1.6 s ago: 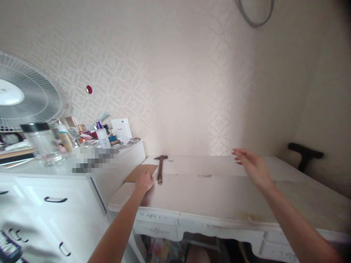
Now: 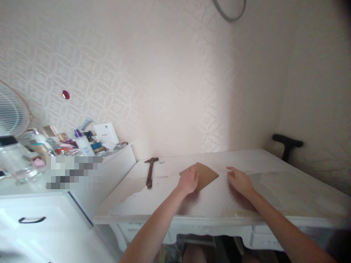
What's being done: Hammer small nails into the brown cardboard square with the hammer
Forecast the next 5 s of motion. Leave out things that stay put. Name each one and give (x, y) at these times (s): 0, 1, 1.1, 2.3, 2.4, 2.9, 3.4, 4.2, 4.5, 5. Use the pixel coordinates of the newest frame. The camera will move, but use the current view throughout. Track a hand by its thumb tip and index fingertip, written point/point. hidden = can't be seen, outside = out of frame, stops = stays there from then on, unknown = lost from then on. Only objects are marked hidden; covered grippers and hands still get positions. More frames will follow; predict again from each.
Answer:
brown cardboard square: (201, 176) (208, 172) stops
wooden-handled hammer: (150, 172) (150, 172) (150, 172) (150, 172) (150, 172) (150, 172) (150, 172) (150, 172) (150, 172) (164, 168)
left hand: (198, 174)/(197, 170) (192, 173)/(196, 172) (192, 172)/(196, 172) (165, 160)/(166, 160) (164, 161)/(165, 160) (168, 157)/(170, 158) (197, 165)/(199, 167) (180, 161)/(181, 162) (152, 170)/(147, 166) unknown
right hand: (229, 173)/(226, 168) (214, 167)/(215, 166) stops

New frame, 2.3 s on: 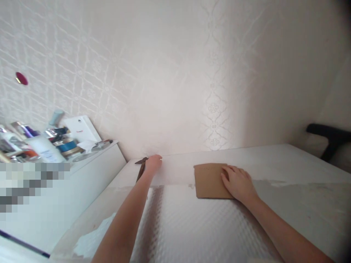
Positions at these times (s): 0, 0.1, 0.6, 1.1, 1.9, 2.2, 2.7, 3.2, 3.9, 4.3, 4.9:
wooden-handled hammer: (140, 172) (140, 172) (140, 172) (140, 172) (140, 172) (140, 178) (155, 174) (177, 170) (255, 171) (258, 176) (258, 181)
small metal nail: hidden hidden hidden (201, 168) (197, 170) (197, 170) (197, 170) hidden hidden (192, 175) (195, 172)
left hand: (160, 161)/(161, 159) (159, 161)/(160, 160) (164, 157)/(166, 157) (200, 168)/(203, 170) (178, 163)/(180, 163) (142, 175)/(137, 169) unknown
right hand: (224, 174)/(223, 170) (224, 174)/(223, 170) (224, 174)/(223, 169) (223, 174)/(223, 169) (223, 173)/(222, 169) (222, 173)/(222, 169) (222, 172)/(222, 169) (202, 171)/(198, 172) (245, 163)/(251, 167) (250, 169)/(255, 169) (246, 170)/(251, 171)

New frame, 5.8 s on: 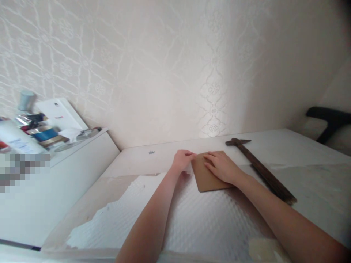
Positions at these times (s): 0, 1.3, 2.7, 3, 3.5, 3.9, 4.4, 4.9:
wooden-handled hammer: (258, 165) (258, 165) (242, 148) (232, 154) (231, 157) stops
left hand: (195, 156)/(195, 157) (195, 160)/(197, 159) (194, 161)/(196, 156) (194, 161)/(193, 152) stops
right hand: (205, 163)/(203, 158) (205, 164)/(203, 158) (237, 150)/(231, 141) (224, 157)/(210, 147) (223, 159)/(207, 150) stops

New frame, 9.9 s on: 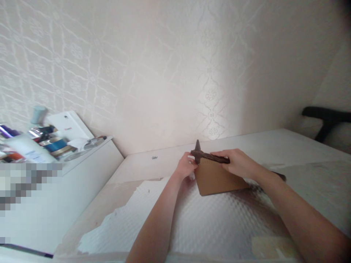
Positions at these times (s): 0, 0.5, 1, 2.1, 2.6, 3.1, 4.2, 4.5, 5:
wooden-handled hammer: (230, 161) (230, 160) (230, 160) (230, 160) (230, 159) (229, 160) (263, 156) (262, 158) (257, 160)
left hand: (197, 167)/(194, 157) (197, 167)/(195, 157) (197, 167)/(195, 157) (196, 167)/(195, 157) (197, 167)/(195, 157) (196, 167)/(196, 157) (206, 173)/(198, 160) (205, 171)/(198, 159) (205, 169)/(197, 158)
right hand: (224, 164)/(207, 156) (224, 163)/(207, 155) (225, 163)/(207, 154) (224, 163)/(207, 155) (223, 162)/(207, 154) (223, 163)/(206, 156) (253, 151)/(250, 145) (250, 152)/(246, 148) (243, 151)/(243, 148)

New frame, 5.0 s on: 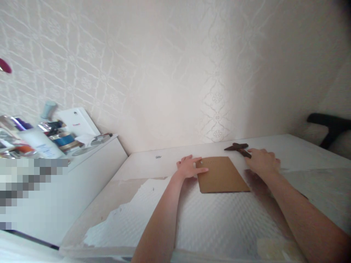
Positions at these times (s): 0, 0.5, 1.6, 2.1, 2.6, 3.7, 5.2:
small metal nail: hidden hidden hidden (196, 153) (200, 159) (201, 162) hidden
left hand: (209, 170)/(201, 159) (186, 157)/(187, 155) (158, 157)/(158, 159) (196, 152)/(196, 153) (199, 159)/(201, 159) (200, 163)/(203, 161) (200, 164)/(202, 158)
right hand: (247, 154)/(247, 151) (211, 166)/(210, 160) (211, 165)/(209, 159) (210, 165)/(209, 159) (210, 165)/(209, 159) (211, 165)/(210, 159) (246, 152)/(245, 144)

